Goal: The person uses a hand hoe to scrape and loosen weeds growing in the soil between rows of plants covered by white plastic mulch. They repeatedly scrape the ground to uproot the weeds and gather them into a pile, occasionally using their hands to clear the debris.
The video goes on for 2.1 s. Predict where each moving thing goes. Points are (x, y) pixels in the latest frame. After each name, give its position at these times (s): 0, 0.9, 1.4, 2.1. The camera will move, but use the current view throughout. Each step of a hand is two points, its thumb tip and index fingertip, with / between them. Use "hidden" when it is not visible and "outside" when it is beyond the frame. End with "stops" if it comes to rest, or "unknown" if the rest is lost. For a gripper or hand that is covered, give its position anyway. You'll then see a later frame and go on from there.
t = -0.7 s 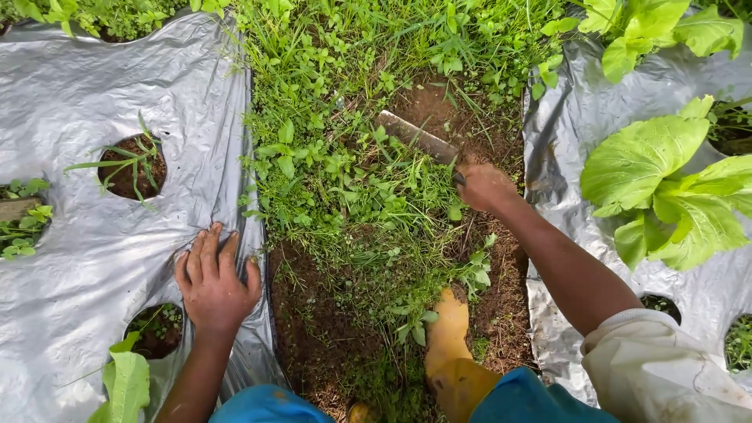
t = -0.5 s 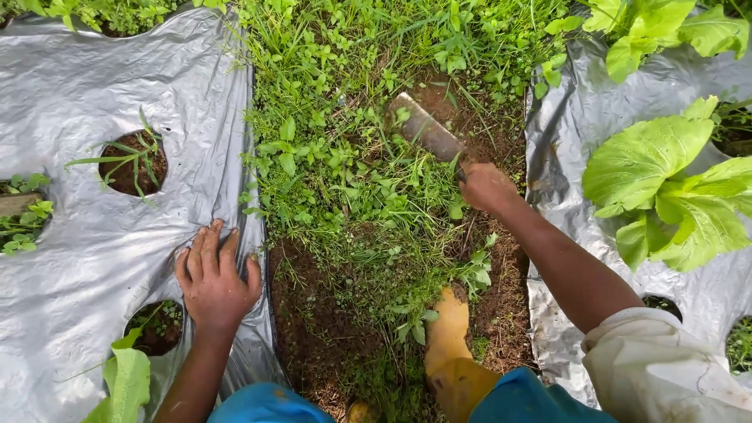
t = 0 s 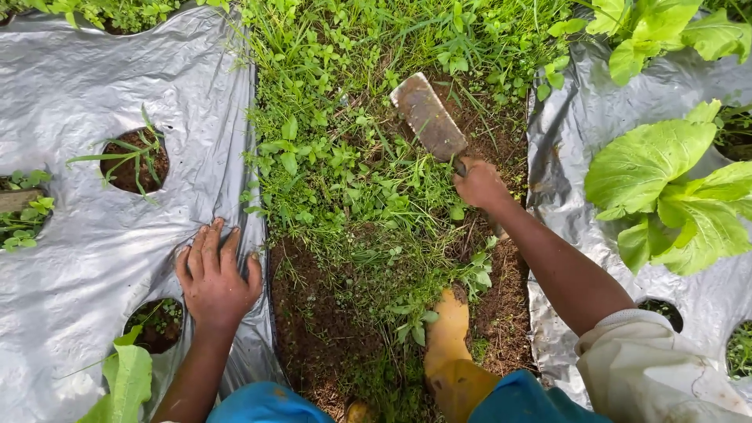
metal hand hoe: (435, 127) (421, 133) (399, 141) (459, 198)
right hand: (454, 181)/(459, 178) (448, 187)/(452, 176) (434, 191)/(439, 191) (480, 241)/(482, 245)

